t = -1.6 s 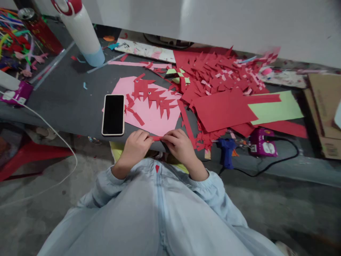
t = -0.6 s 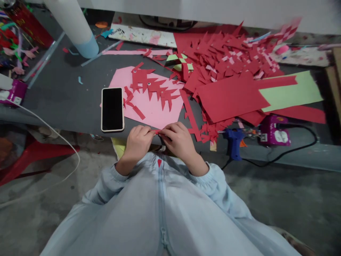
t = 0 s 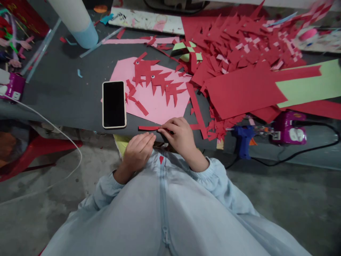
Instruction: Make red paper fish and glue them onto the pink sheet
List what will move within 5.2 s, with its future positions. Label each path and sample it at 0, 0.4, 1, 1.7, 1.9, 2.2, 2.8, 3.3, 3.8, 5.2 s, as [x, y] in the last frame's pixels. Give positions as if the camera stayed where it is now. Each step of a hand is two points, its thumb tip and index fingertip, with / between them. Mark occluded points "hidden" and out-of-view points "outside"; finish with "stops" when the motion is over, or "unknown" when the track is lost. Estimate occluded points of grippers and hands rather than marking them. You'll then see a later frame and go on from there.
long narrow red paper strip: [172, 128] [171, 127] [170, 127] [167, 125] [167, 125] [169, 125] [173, 129] [179, 127] [178, 126] [181, 128]
left hand: [151, 146]/[157, 137] [152, 143]/[157, 132] [149, 133]/[152, 130] [146, 128]/[143, 131] [146, 127]/[142, 131] [146, 126]/[142, 130] [149, 128]/[145, 131] [151, 130]/[148, 133] [150, 130]/[146, 131] [151, 147]/[157, 137]

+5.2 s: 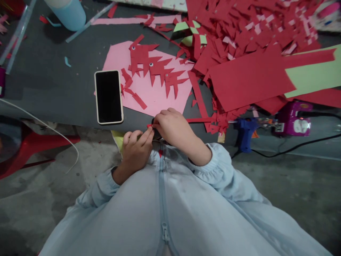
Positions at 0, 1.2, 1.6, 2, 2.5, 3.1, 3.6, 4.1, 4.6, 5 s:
left hand: [150, 142]/[156, 132] [149, 140]/[153, 130] [148, 139]/[151, 130] [148, 139]/[151, 131] [149, 140]/[151, 131] [154, 144]/[161, 131] [155, 141]/[160, 129] [157, 137]/[161, 127] stops
right hand: [155, 123]/[156, 124] [153, 126]/[154, 126] [154, 124]/[154, 126] [153, 124]/[154, 126] [163, 126]/[166, 126] [162, 124]/[165, 126] [164, 124]/[167, 126] [174, 125]/[177, 126] [176, 123]/[177, 125] [178, 122]/[176, 123]

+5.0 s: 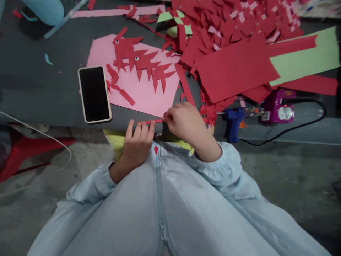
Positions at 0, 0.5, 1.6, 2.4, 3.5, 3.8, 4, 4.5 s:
left hand: [149, 134]/[153, 122] [153, 134]/[150, 122] [158, 141]/[160, 125] [151, 138]/[154, 125] [162, 139]/[166, 123] [162, 137]/[166, 123] [162, 136]/[166, 123] [165, 135]/[172, 122]
right hand: [167, 117]/[166, 119] [167, 117]/[166, 118] [166, 118]/[167, 120] [167, 122]/[170, 123] [177, 120]/[177, 123] [177, 120]/[178, 122] [177, 119]/[177, 122] [182, 120]/[185, 123]

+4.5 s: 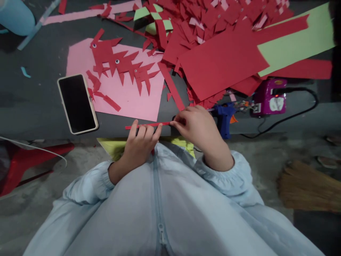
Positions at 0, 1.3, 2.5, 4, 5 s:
left hand: [156, 138]/[161, 125] [164, 139]/[169, 124] [170, 137]/[173, 123] [174, 136]/[181, 123] [169, 138]/[171, 122]
right hand: [171, 122]/[174, 125] [180, 119]/[183, 122] [184, 119]/[185, 122] [193, 120]/[194, 124] [188, 119]/[188, 121]

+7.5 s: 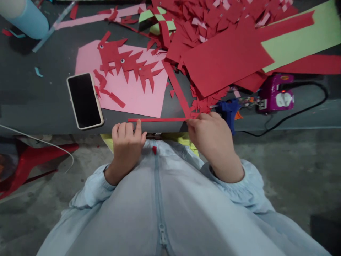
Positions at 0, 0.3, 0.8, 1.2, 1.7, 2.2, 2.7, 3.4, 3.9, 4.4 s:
long narrow red paper strip: [165, 119] [165, 120] [164, 119] [163, 119] [162, 119] [161, 119] [161, 120] [167, 112] [166, 109] [158, 119]
left hand: [144, 132]/[140, 122] [158, 139]/[162, 129] [153, 135]/[154, 120] [156, 134]/[153, 119] [141, 131]/[138, 118] [134, 129]/[133, 120] [131, 123]/[132, 121] [130, 106]/[137, 103] [141, 91]/[138, 94] [148, 93]/[138, 101]
right hand: [191, 124]/[189, 131] [190, 124]/[189, 131] [169, 128]/[161, 119] [175, 129]/[166, 119] [200, 130]/[189, 122] [202, 127]/[190, 122] [202, 127]/[190, 121] [161, 117]/[158, 115] [148, 104]/[144, 108] [144, 113]/[143, 114]

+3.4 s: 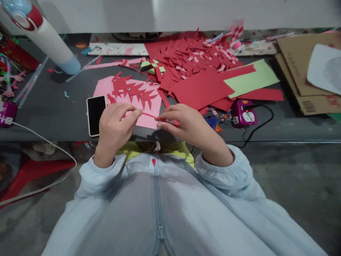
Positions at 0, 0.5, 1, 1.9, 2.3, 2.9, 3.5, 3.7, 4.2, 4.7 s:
long narrow red paper strip: [161, 120] [161, 118] [155, 125] [154, 130] [155, 125] [175, 120] [176, 124] [176, 125] [176, 125] [156, 135]
left hand: [136, 115]/[141, 113] [143, 104]/[141, 108] [148, 106]/[141, 112] [146, 110]/[137, 111] [151, 114]/[143, 116] [152, 116]/[151, 118] [146, 114]/[148, 116] [143, 113]/[148, 116] [150, 115]/[148, 113] [148, 113]/[146, 112]
right hand: [157, 123]/[155, 123] [148, 114]/[145, 118] [145, 121]/[144, 123] [147, 124]/[150, 124] [147, 119]/[151, 120] [155, 115]/[154, 116] [158, 119]/[144, 118] [159, 122]/[144, 120] [158, 122]/[145, 117] [153, 118]/[151, 120]

